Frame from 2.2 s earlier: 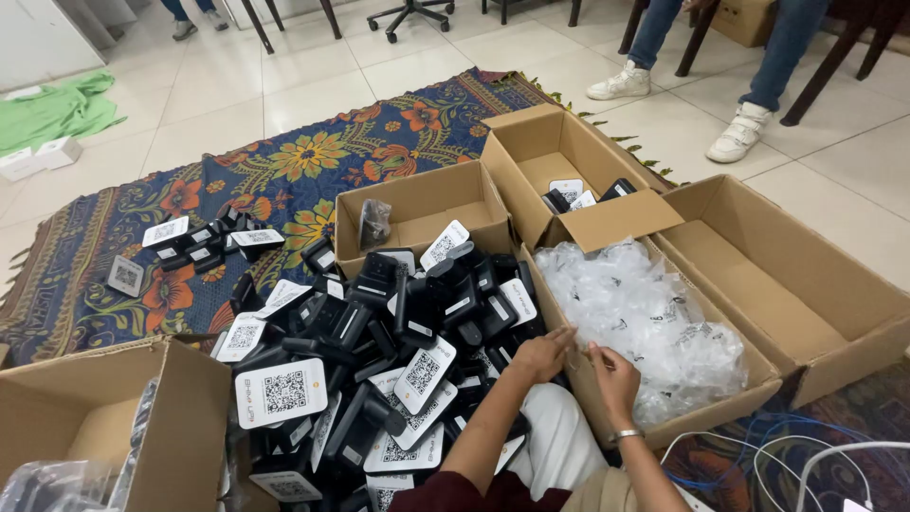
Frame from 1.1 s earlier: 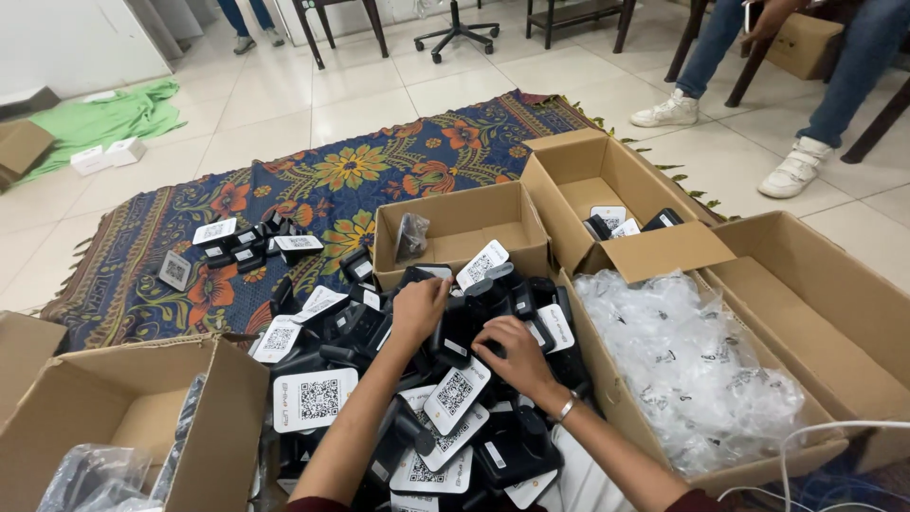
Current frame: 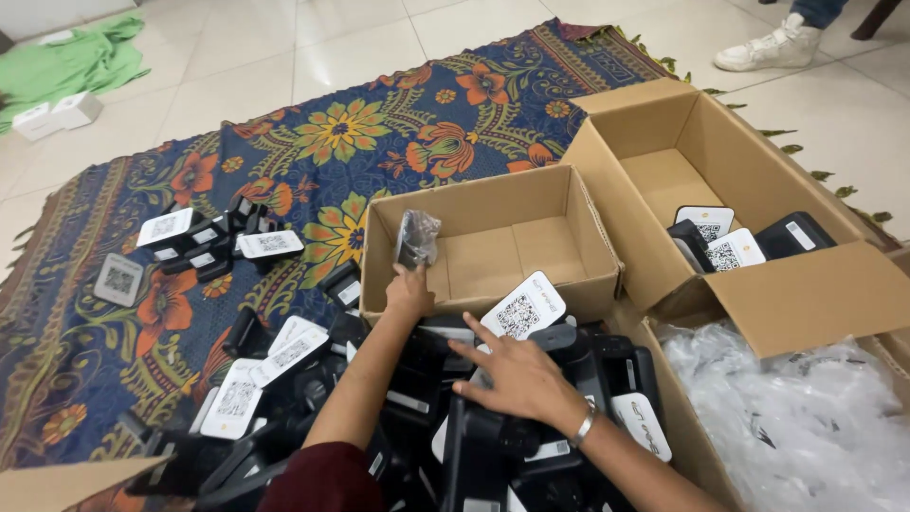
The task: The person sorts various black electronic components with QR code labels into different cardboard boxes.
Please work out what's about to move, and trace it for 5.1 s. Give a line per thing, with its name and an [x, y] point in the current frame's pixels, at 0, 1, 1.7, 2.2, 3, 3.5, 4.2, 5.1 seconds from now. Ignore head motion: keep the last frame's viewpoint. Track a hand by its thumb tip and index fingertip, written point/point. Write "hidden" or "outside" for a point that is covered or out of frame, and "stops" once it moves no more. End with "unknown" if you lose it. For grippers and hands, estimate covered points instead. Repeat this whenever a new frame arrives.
black QR code device: [414, 239] [486, 218] outside outside outside outside outside outside
clear plastic bag: [419, 236] [491, 210] outside outside outside outside outside outside
left hand: [429, 295]/[421, 267] [452, 184]/[471, 170] outside outside unknown
right hand: [460, 389]/[456, 344] [467, 425]/[466, 361] outside outside outside outside outside outside

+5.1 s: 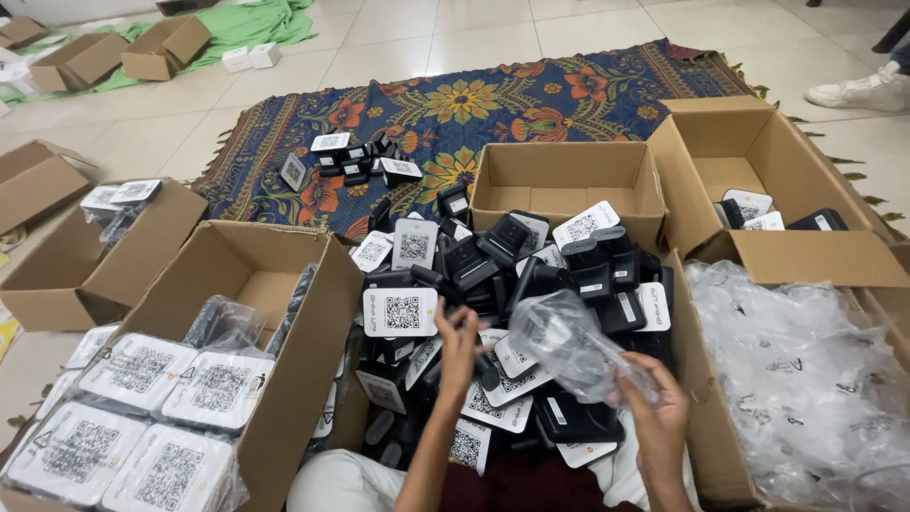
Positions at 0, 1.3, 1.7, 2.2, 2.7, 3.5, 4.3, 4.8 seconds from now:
clear plastic bag: [576, 348] [744, 385] hidden hidden hidden hidden hidden hidden
small open cardboard box: [566, 189] [566, 189] [566, 189] [579, 183] [581, 173] [586, 174] [585, 157] [589, 153]
pile of black QR code devices: [505, 327] [505, 327] [505, 327] [505, 327] [505, 327] [505, 327] [511, 253] [508, 258]
left hand: [469, 312]/[438, 300] [681, 388]/[672, 360] [640, 331]/[636, 308] [580, 228]/[582, 212] [566, 232]/[567, 229] [567, 226]/[575, 208] [554, 236]/[551, 222] [550, 229]/[535, 219]
right hand: [623, 375]/[626, 356] [714, 376]/[704, 370] [700, 374]/[729, 353] [651, 227]/[645, 212] [646, 225]/[635, 220] [637, 218]/[649, 212] [591, 214]/[595, 208] [591, 208]/[596, 204]

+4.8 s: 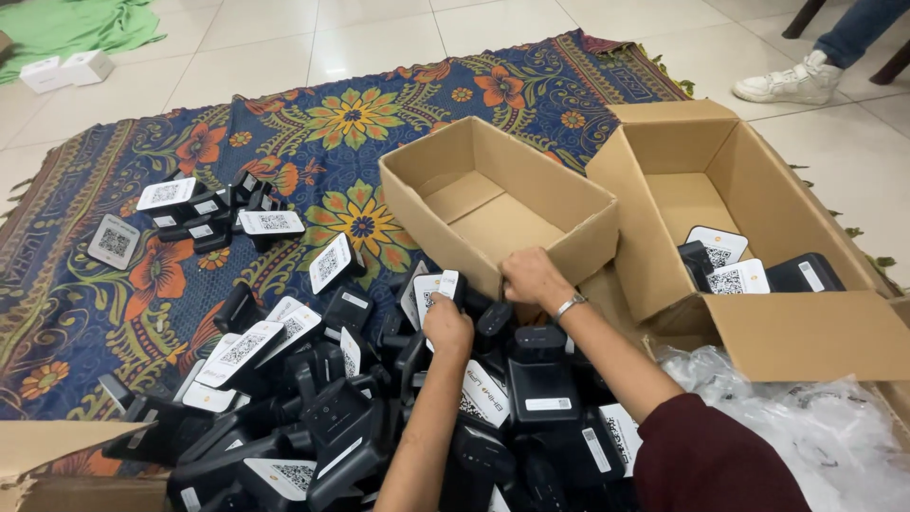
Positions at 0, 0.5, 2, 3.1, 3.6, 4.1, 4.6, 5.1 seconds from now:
small open cardboard box: [498, 206] [577, 193] [551, 244] stops
pile of black QR code devices: [391, 405] [404, 407] [429, 464] [432, 447] [423, 441] [409, 453] [414, 460] [431, 480]
left hand: [460, 310]/[438, 299] [473, 314]/[452, 306] outside [349, 483]/[343, 424] [353, 449]/[351, 395] [356, 454]/[355, 408] [349, 478]/[357, 457] outside
right hand: [508, 284]/[514, 278] [519, 263]/[524, 261] outside/[415, 509] [391, 434]/[388, 382] [380, 398]/[382, 346] [377, 410]/[385, 357] [395, 429]/[403, 394] [418, 446]/[432, 423]

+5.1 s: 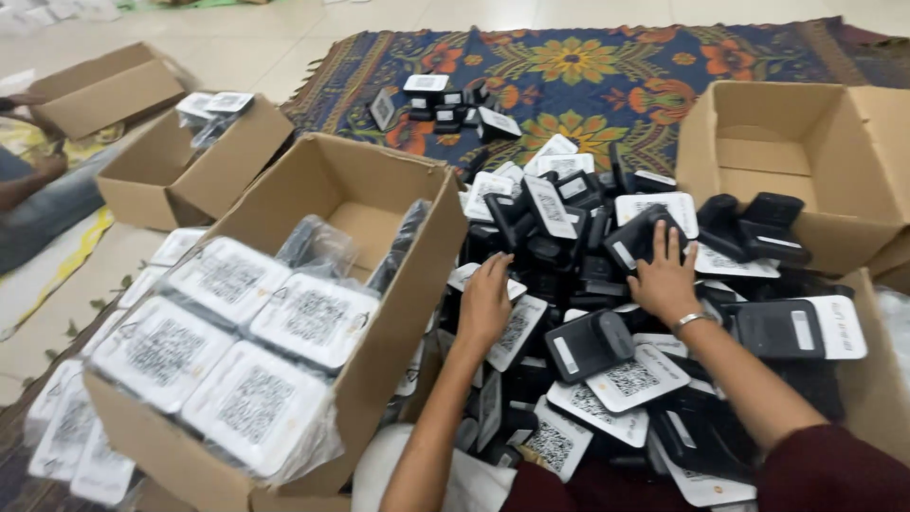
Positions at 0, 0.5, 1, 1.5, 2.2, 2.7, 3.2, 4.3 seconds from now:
black QR code device: [316, 319] [297, 330] [299, 288] [578, 363] [590, 342] [561, 294] [550, 284] [574, 347]
clear plastic bag: [316, 319] [296, 330] [289, 290] [576, 377] [594, 349] [567, 296] [566, 290] [580, 342]
left hand: [504, 278]/[509, 256] [473, 256]/[473, 240] [496, 261]/[497, 250] [550, 288]/[570, 290] [566, 315]/[576, 291] [524, 266]/[535, 251] [516, 260]/[520, 248] [543, 293]/[554, 296]
right hand: [626, 275]/[639, 265] [297, 365]/[293, 272] [293, 316]/[314, 197] [610, 334]/[563, 316] [625, 331]/[578, 319] [600, 345]/[610, 321] [649, 351]/[662, 340] [621, 351]/[608, 357]

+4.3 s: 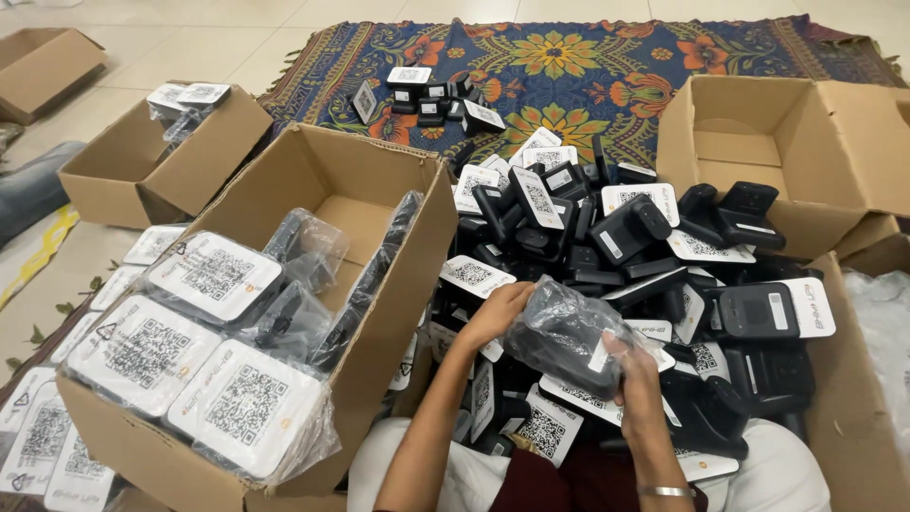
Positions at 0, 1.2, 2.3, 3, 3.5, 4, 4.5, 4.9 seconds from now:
clear plastic bag: [572, 333] [539, 273] [533, 313] [903, 339] [823, 381] hidden hidden hidden
left hand: [535, 286]/[545, 289] [465, 260]/[473, 251] [526, 295]/[544, 301] [802, 381]/[815, 346] [831, 412]/[846, 392] [836, 405]/[857, 380] [664, 341]/[672, 317] [471, 272]/[472, 262]
right hand: [612, 341]/[599, 347] [622, 277]/[630, 262] [545, 347]/[525, 299] [890, 348]/[906, 325] [782, 392]/[776, 372] [828, 409]/[818, 386] [709, 341]/[693, 333] [451, 300]/[432, 295]

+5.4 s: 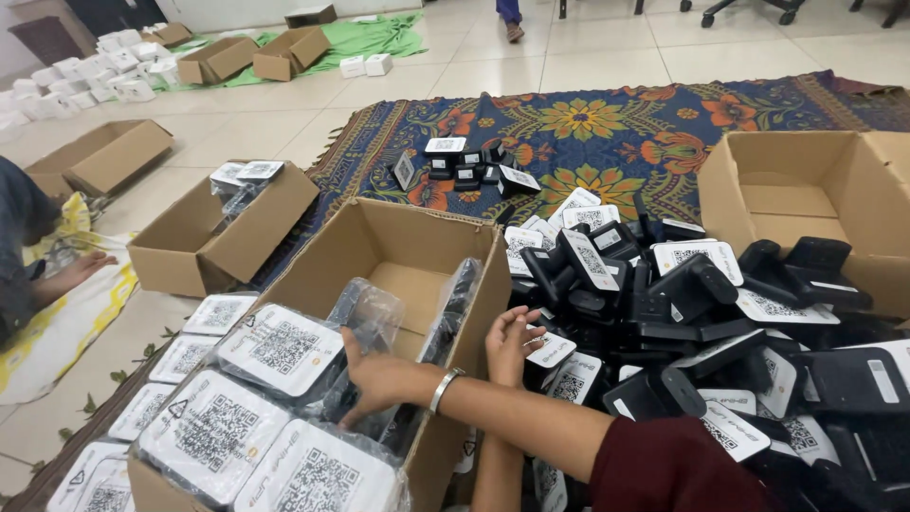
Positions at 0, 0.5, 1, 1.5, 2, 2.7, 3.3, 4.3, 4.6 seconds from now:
QR code device in plastic wrap: [365, 313] [365, 313] [365, 313] [372, 312] [431, 272] [664, 415] [674, 467] [648, 417] [650, 418]
left hand: [520, 318]/[524, 310] [512, 319]/[516, 311] [514, 319]/[520, 312] [520, 321]/[527, 314] [512, 314]/[517, 307] [619, 366]/[653, 386] [708, 473]/[691, 459] [625, 390]/[619, 362] [606, 371]/[615, 377]
right hand: [328, 425]/[356, 327] [313, 395]/[325, 315] [343, 358]/[328, 306] [360, 346]/[353, 341] [412, 271]/[424, 271] [728, 421]/[711, 424] [717, 438]/[720, 441] [707, 444]/[675, 431] [708, 447]/[687, 431]

